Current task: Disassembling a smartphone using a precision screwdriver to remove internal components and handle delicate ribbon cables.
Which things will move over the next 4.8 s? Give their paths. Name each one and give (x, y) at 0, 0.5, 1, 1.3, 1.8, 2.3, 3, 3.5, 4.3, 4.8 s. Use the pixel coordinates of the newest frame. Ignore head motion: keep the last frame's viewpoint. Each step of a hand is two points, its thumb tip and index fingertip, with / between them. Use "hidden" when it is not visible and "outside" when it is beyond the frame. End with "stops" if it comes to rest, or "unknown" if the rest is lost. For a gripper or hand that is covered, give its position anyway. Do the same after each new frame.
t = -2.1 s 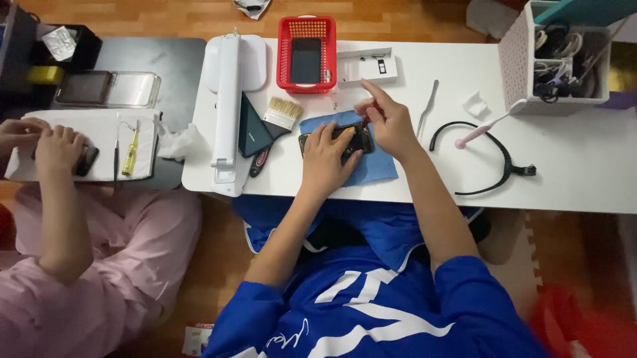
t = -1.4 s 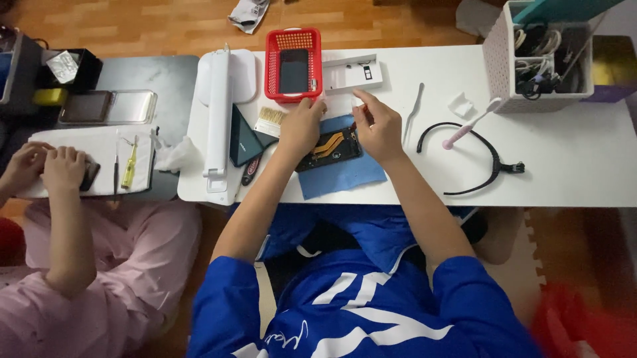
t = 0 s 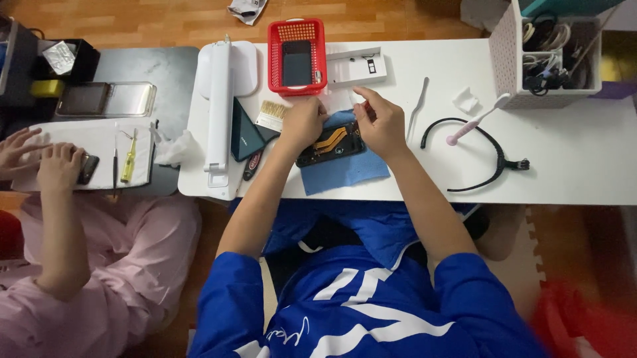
red precision screwdriver: (366, 108) (367, 110) (371, 106) (387, 128) (389, 152) stops
left hand: (327, 119)/(320, 114) (328, 121)/(322, 115) (325, 114)/(319, 112) (331, 134)/(325, 136) (354, 135)/(347, 137) (353, 140)/(349, 139) (352, 156)/(352, 142) (359, 156)/(354, 136) (360, 164)/(359, 143) (357, 159)/(353, 138)
right hand: (357, 103)/(353, 88) (355, 104)/(352, 90) (361, 100)/(358, 86) (387, 116)/(387, 100) (390, 139)/(389, 125) stops

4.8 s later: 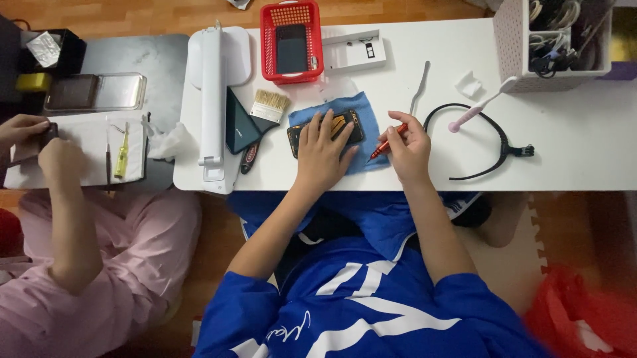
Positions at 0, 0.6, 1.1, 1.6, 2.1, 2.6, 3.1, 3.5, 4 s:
red precision screwdriver: (388, 142) (390, 136) (380, 112) (377, 111) (383, 109) stops
right hand: (391, 128)/(392, 113) (395, 123)/(397, 108) (383, 100)/(382, 86) (378, 101)/(378, 89) (389, 96)/(391, 86) stops

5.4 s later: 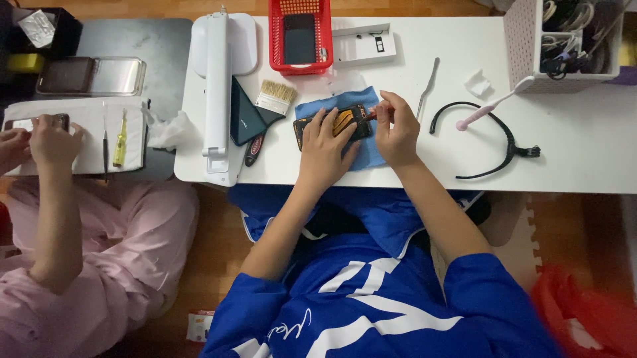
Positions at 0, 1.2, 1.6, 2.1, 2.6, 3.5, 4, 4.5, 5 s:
red precision screwdriver: (378, 111) (378, 111) (380, 110) (379, 110) (379, 112) (378, 111) (374, 109) (369, 108) (365, 107)
right hand: (380, 104)/(381, 93) (383, 104)/(382, 91) (385, 101)/(385, 89) (384, 101)/(384, 89) (384, 102)/(385, 90) (379, 103)/(382, 88) (361, 95)/(358, 74) stops

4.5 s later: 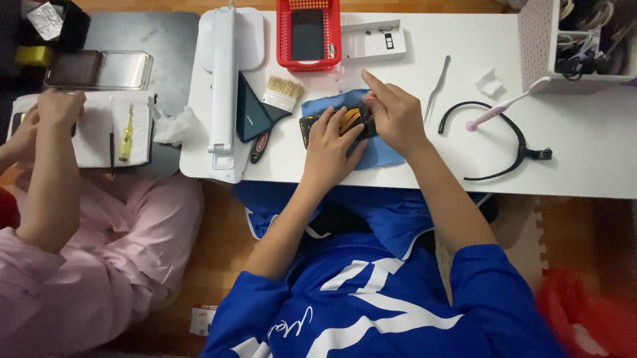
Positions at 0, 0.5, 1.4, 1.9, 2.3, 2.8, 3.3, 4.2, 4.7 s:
right hand: (365, 96)/(363, 71) (368, 94)/(367, 72) (376, 92)/(374, 68) (373, 92)/(374, 65) (372, 93)/(368, 66) (362, 100)/(371, 76) (364, 102)/(372, 77) (360, 103)/(369, 76) (369, 99)/(377, 74)

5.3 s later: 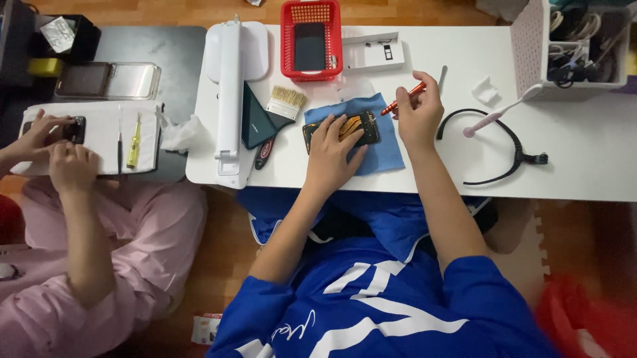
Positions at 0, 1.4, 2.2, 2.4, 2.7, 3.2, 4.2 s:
left hand: (365, 146)/(362, 131) (378, 150)/(372, 119) (377, 148)/(359, 116) (376, 149)/(364, 123) (377, 149)/(365, 124) (376, 149)/(364, 124) (382, 148)/(371, 115)

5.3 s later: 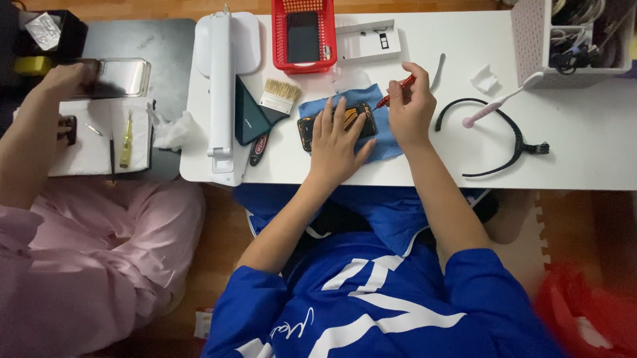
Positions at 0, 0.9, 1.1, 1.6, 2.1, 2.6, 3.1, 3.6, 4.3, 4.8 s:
red precision screwdriver: (395, 92) (391, 93) (385, 97) (403, 118) (377, 165) (377, 165) (376, 166) (378, 167) (379, 165) (380, 162)
left hand: (376, 140)/(361, 112) (362, 132)/(357, 112) (358, 130)/(355, 124) (330, 118)/(341, 113) (330, 133)/(342, 127) (330, 134)/(344, 125) (331, 136)/(346, 127) (331, 138)/(344, 130) (332, 140)/(344, 128) (335, 141)/(347, 125)
right hand: (394, 81)/(403, 64) (391, 83)/(401, 64) (381, 88)/(391, 68) (420, 102)/(438, 94) (382, 174)/(411, 184) (380, 173)/(408, 184) (379, 174)/(408, 185) (382, 177)/(410, 188) (384, 175)/(412, 184) (385, 171)/(411, 182)

